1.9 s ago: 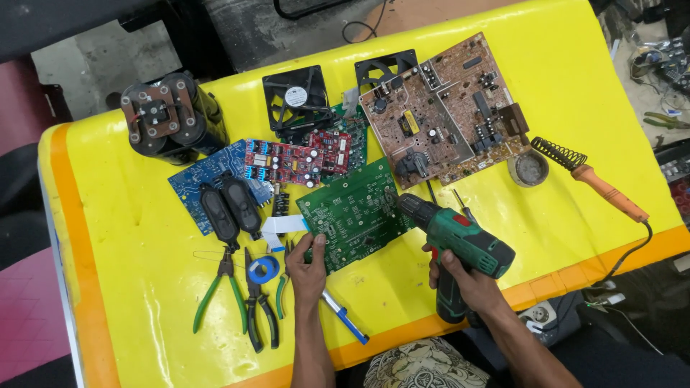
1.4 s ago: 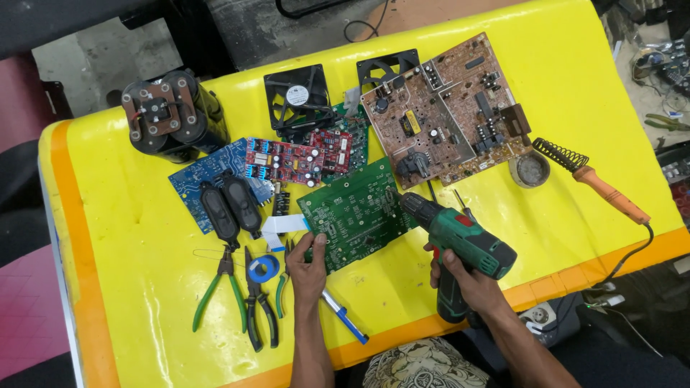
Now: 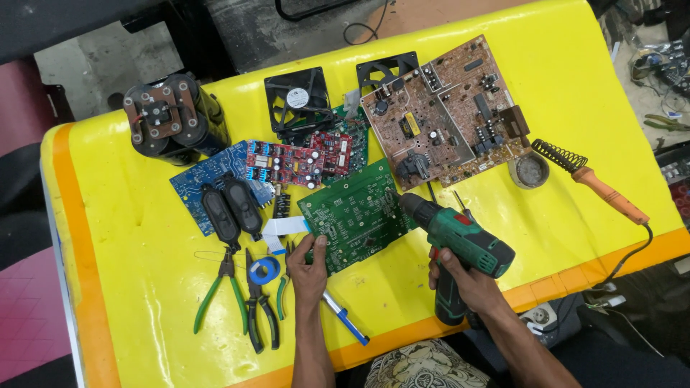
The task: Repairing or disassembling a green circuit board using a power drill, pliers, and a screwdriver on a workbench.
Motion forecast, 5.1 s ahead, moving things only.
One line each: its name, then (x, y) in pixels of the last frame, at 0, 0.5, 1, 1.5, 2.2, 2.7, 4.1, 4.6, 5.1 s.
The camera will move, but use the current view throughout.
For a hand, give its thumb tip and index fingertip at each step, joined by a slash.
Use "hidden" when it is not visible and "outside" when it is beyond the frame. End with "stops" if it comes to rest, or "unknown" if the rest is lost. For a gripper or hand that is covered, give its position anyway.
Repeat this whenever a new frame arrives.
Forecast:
green and black cordless drill: (461, 241) (461, 241) (463, 243) (473, 253) (470, 255) (469, 256) (463, 233) stops
left hand: (317, 241)/(325, 238) (317, 241)/(325, 237) (316, 241)/(324, 236) (322, 242)/(312, 231) (322, 242)/(313, 232) (322, 242)/(313, 233) (318, 242)/(326, 236) (319, 242)/(327, 239) (320, 240)/(329, 248)
right hand: (430, 252)/(422, 268) (431, 253)/(423, 268) (447, 247)/(432, 267) (458, 264)/(444, 260) (454, 268)/(442, 267) (452, 266)/(442, 269) (443, 241)/(425, 267) (432, 238)/(424, 260) (429, 241)/(419, 255)

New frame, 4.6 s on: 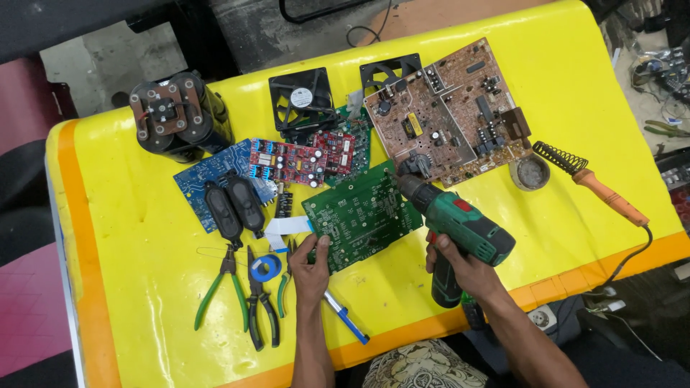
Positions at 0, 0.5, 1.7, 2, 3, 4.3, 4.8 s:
green and black cordless drill: (460, 228) (460, 231) (461, 247) (451, 252) (446, 256) (447, 253) (442, 273)
right hand: (432, 237)/(425, 260) (430, 240)/(420, 255) (439, 255)/(423, 270) (435, 268)/(419, 259) (428, 274)/(421, 277) (428, 267)/(417, 264) (429, 290)/(413, 281)

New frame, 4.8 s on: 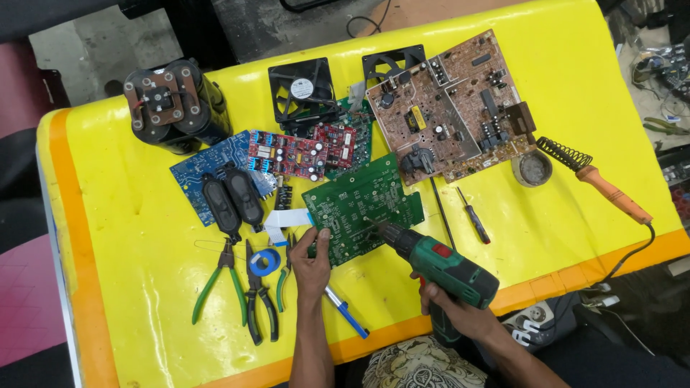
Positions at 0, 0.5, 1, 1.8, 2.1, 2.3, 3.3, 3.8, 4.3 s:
green and black cordless drill: (443, 269) (440, 269) (435, 274) (436, 274) (436, 274) (437, 272) (438, 239) stops
left hand: (327, 236)/(319, 226) (327, 235)/(320, 225) (327, 236)/(321, 226) (328, 236)/(320, 225) (328, 238)/(318, 226) (328, 237)/(318, 225) (325, 235)/(335, 234) stops
right hand: (430, 286)/(414, 277) (425, 281)/(410, 277) (417, 291)/(410, 286) (419, 292)/(408, 286) (416, 293)/(408, 288) (421, 291)/(409, 282) (421, 257)/(403, 256) (408, 258)/(400, 283) (408, 257)/(399, 282)

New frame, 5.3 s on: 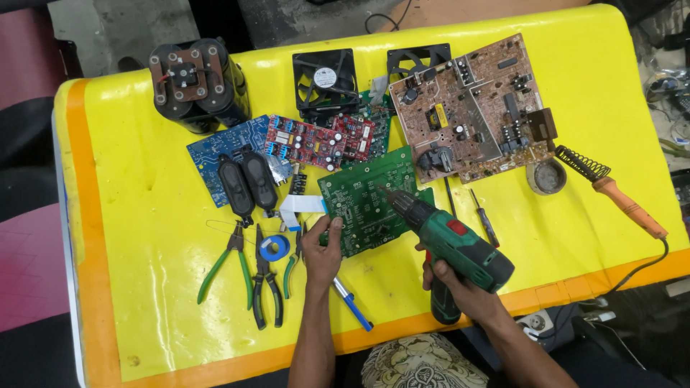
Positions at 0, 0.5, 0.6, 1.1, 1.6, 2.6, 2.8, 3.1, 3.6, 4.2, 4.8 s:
green and black cordless drill: (457, 248) (432, 286) (434, 288) (418, 277) (419, 276) (416, 280) (416, 280) (416, 280) (425, 278) (421, 264) (421, 269)
left hand: (338, 225)/(332, 214) (337, 222)/(329, 213) (336, 224)/(330, 211) (326, 224)/(327, 211) (328, 227)/(329, 214) (330, 229)/(331, 216) (330, 229)/(331, 216) (331, 230)/(331, 215) (335, 224)/(334, 236) (337, 224)/(333, 245) (342, 223)/(340, 242)
right hand: (436, 265)/(421, 248) (420, 308)/(416, 305) (421, 308)/(419, 310) (405, 297)/(398, 292) (404, 295)/(394, 282) (400, 301)/(393, 287) (399, 300)/(392, 288) (399, 299)/(393, 289) (408, 299)/(395, 283) (401, 283)/(389, 270) (401, 292)/(393, 280)

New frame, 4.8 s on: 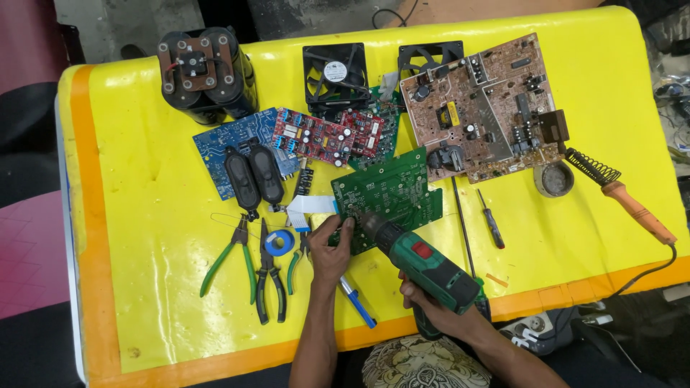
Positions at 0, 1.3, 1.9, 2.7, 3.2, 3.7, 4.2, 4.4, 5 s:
green and black cordless drill: (428, 268) (435, 267) (427, 252) (425, 253) (426, 251) (478, 256) (551, 268) (545, 251) (538, 238)
left hand: (350, 219)/(348, 239) (350, 219)/(349, 237) (350, 220)/(346, 241) (351, 221)/(347, 240) (351, 221)/(347, 241) (344, 219)/(350, 220) (340, 217)/(339, 214) (344, 212)/(340, 231) (347, 210)/(337, 207)
right hand: (408, 291)/(399, 278) (415, 286)/(402, 268) (408, 275)/(396, 251) (404, 274)/(394, 261) (404, 273)/(395, 262) (456, 277)/(439, 283) (568, 279)/(564, 244) (555, 254)/(553, 225) (557, 252)/(557, 220)

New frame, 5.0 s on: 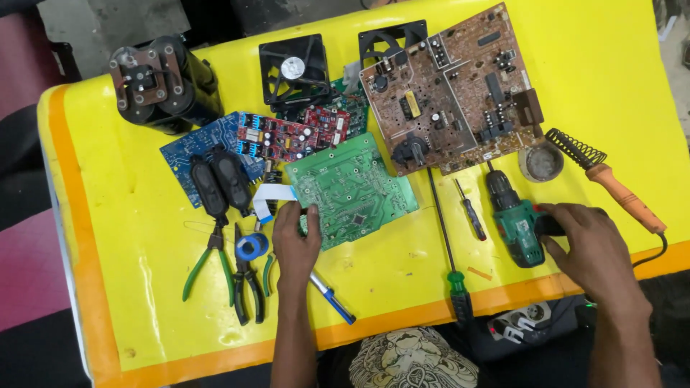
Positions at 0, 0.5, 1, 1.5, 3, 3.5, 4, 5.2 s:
green circuit board with white ribbon cable: (348, 190) (349, 187) (360, 206) (361, 207) (364, 203) (364, 204) (364, 206) (360, 212)
left hand: (313, 210)/(306, 207) (312, 214)/(308, 208) (321, 228)/(315, 220) (320, 235)/(311, 222) (313, 240)/(303, 230) (312, 241)/(303, 231) (313, 242)/(303, 231) (321, 296)/(328, 277)
right hand: (541, 240)/(541, 206) (407, 213)/(414, 184) (417, 225)/(419, 200) (417, 227)/(421, 202) unknown

